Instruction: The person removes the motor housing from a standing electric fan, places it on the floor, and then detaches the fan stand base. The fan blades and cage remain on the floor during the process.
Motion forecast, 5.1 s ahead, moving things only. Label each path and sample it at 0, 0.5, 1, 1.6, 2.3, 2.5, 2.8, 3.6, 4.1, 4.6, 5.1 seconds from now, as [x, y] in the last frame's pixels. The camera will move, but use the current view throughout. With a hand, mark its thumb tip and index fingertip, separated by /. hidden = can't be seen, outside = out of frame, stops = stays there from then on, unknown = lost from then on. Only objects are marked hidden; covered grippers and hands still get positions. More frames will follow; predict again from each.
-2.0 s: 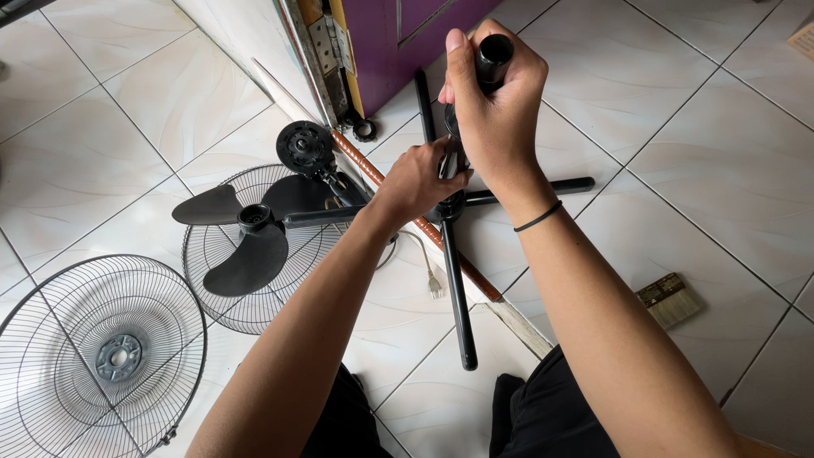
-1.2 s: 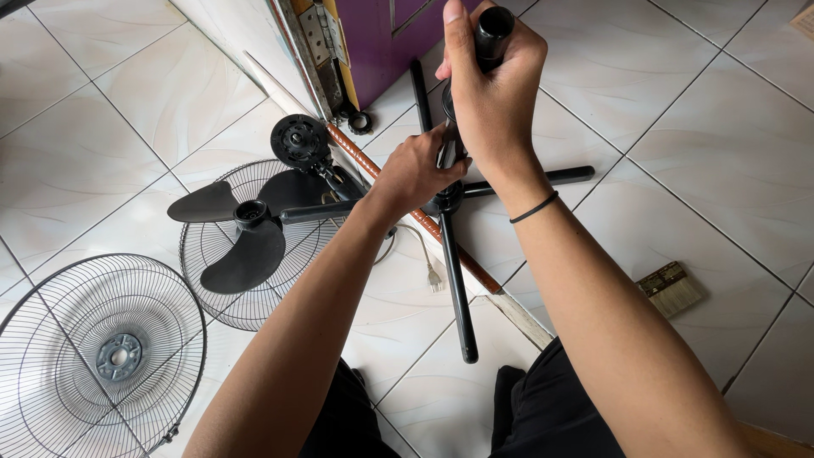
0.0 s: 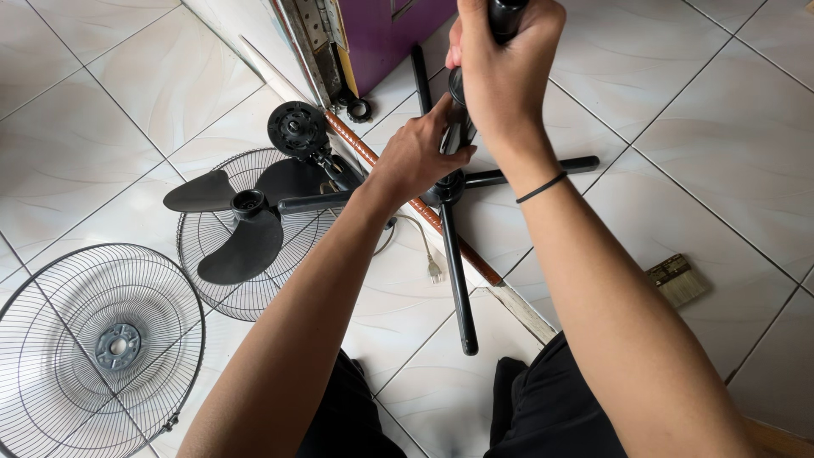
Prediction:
left hand: [469, 154]/[460, 112] [463, 150]/[455, 125] [466, 150]/[456, 124] [473, 146]/[463, 119] [475, 147]/[451, 100] [468, 151]/[457, 113] [478, 154]/[460, 134] [473, 156]/[458, 129] [459, 154]/[448, 126] [474, 153]/[452, 137] [471, 151]/[459, 132]
right hand: outside/[464, 39] outside/[460, 44] outside/[463, 40] outside/[469, 38] outside/[463, 33] outside/[461, 39] outside/[470, 43] outside/[455, 37] outside/[449, 47] stops

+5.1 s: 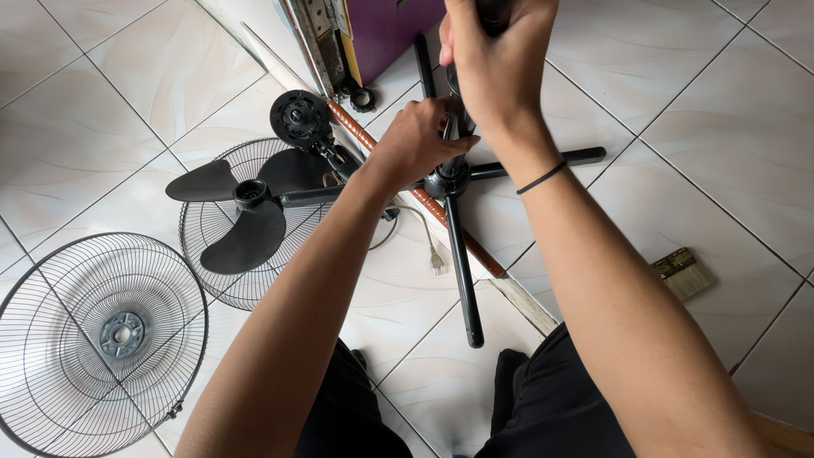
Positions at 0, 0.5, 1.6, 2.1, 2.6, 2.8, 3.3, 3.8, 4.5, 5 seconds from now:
right hand: outside/[454, 38] outside/[454, 36] outside/[459, 39] outside/[456, 41] outside/[462, 42] outside/[452, 38] outside/[458, 38] outside/[450, 49] outside/[481, 45] outside/[471, 42]

